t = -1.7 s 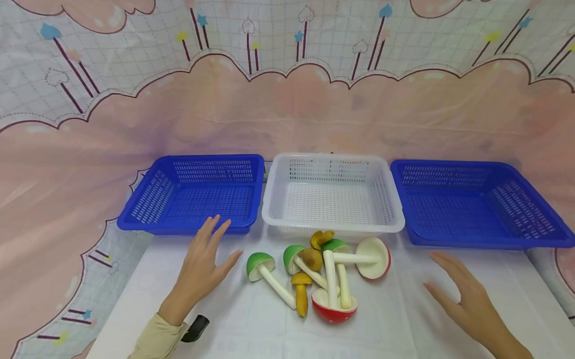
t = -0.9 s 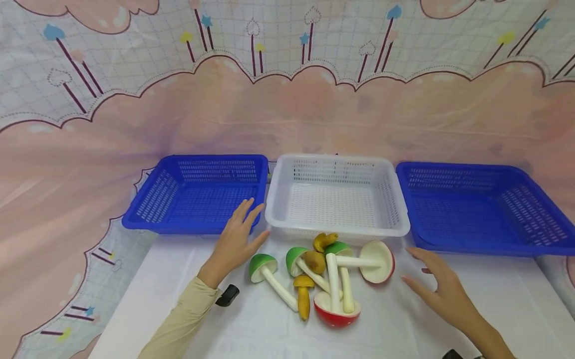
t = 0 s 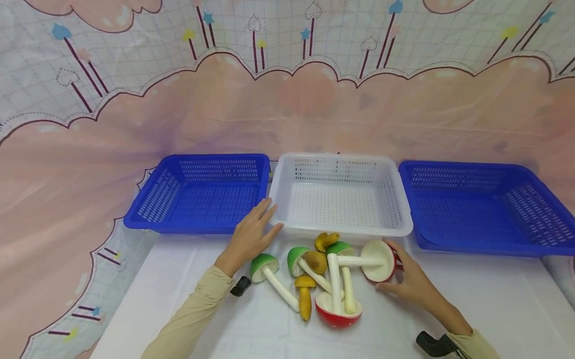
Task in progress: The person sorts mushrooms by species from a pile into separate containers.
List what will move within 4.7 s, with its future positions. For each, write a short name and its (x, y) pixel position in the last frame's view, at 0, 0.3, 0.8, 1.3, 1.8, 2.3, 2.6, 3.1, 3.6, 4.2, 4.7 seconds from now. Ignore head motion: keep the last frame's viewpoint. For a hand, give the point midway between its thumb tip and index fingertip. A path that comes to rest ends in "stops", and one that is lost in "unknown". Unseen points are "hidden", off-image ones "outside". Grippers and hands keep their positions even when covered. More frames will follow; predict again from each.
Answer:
red-capped mushroom with white stem: (372, 261) (374, 262) (385, 258) (398, 257) (414, 253) (433, 243) (444, 232) (457, 221) (468, 215) (471, 215) (462, 222)
right hand: (373, 262) (372, 262) (387, 259) (400, 258) (417, 254) (437, 243) (449, 234) (461, 221) (472, 213) (472, 212) (460, 221)

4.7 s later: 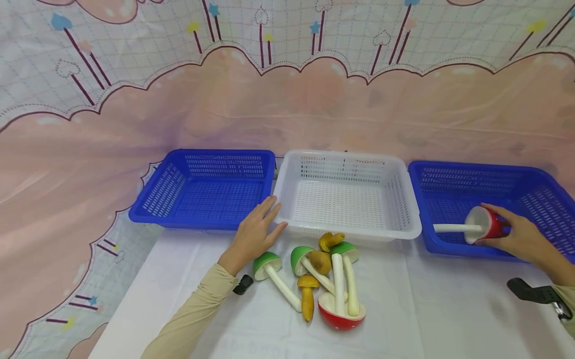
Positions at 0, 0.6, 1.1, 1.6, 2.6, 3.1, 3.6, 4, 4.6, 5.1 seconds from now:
red-capped mushroom with white stem: (475, 226) (476, 233) (484, 237) stops
right hand: (472, 225) (474, 226) (474, 223) (464, 230) (408, 258) (371, 256) (346, 259) (334, 265) (328, 271) (341, 273)

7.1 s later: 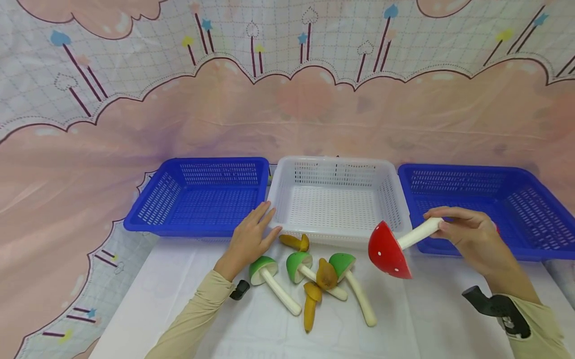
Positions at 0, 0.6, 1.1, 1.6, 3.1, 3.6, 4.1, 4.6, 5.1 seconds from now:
red-capped mushroom with white stem: (396, 246) (425, 217) (443, 209) (447, 200) (434, 208) stops
right hand: (428, 217) (466, 207) (488, 205) (491, 201) (461, 207) (463, 203) (454, 201) (443, 207) (418, 217)

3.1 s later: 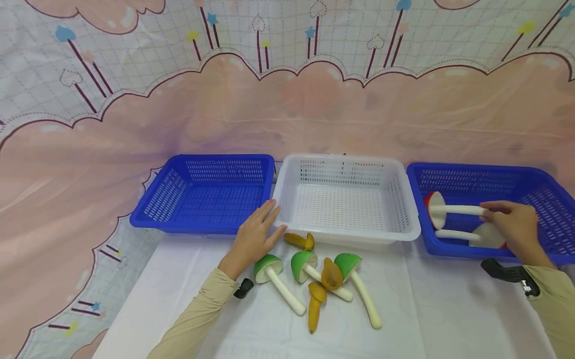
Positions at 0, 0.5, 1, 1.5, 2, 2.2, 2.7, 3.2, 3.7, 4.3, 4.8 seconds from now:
right hand: (473, 208) (475, 204) (466, 202) (454, 208) (428, 219) (415, 223) (387, 238) (358, 253) (330, 268) (322, 282) (323, 279)

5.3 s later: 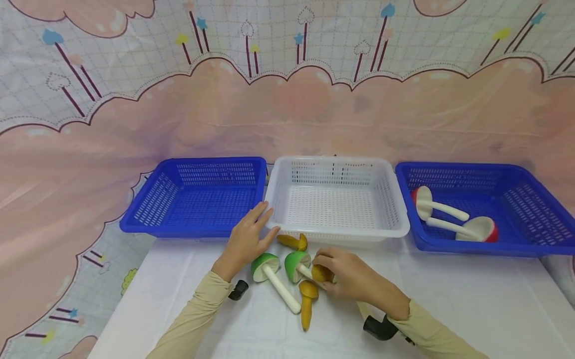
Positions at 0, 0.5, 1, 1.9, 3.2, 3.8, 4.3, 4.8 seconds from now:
small yellow-brown mushroom: (322, 272) (324, 262) (330, 245) (339, 225) (341, 217) (345, 221) stops
right hand: (313, 276) (314, 263) (324, 246) (340, 221) (341, 207) (343, 208) stops

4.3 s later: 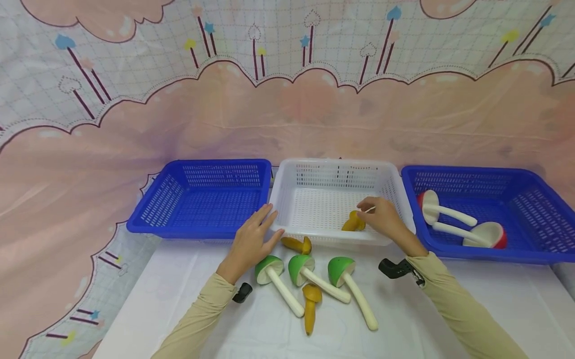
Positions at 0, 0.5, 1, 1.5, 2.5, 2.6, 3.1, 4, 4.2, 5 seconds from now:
right hand: (352, 211) (350, 213) (342, 226) (332, 239) (307, 279) (305, 283) (302, 298) (303, 301) (303, 303) (304, 296)

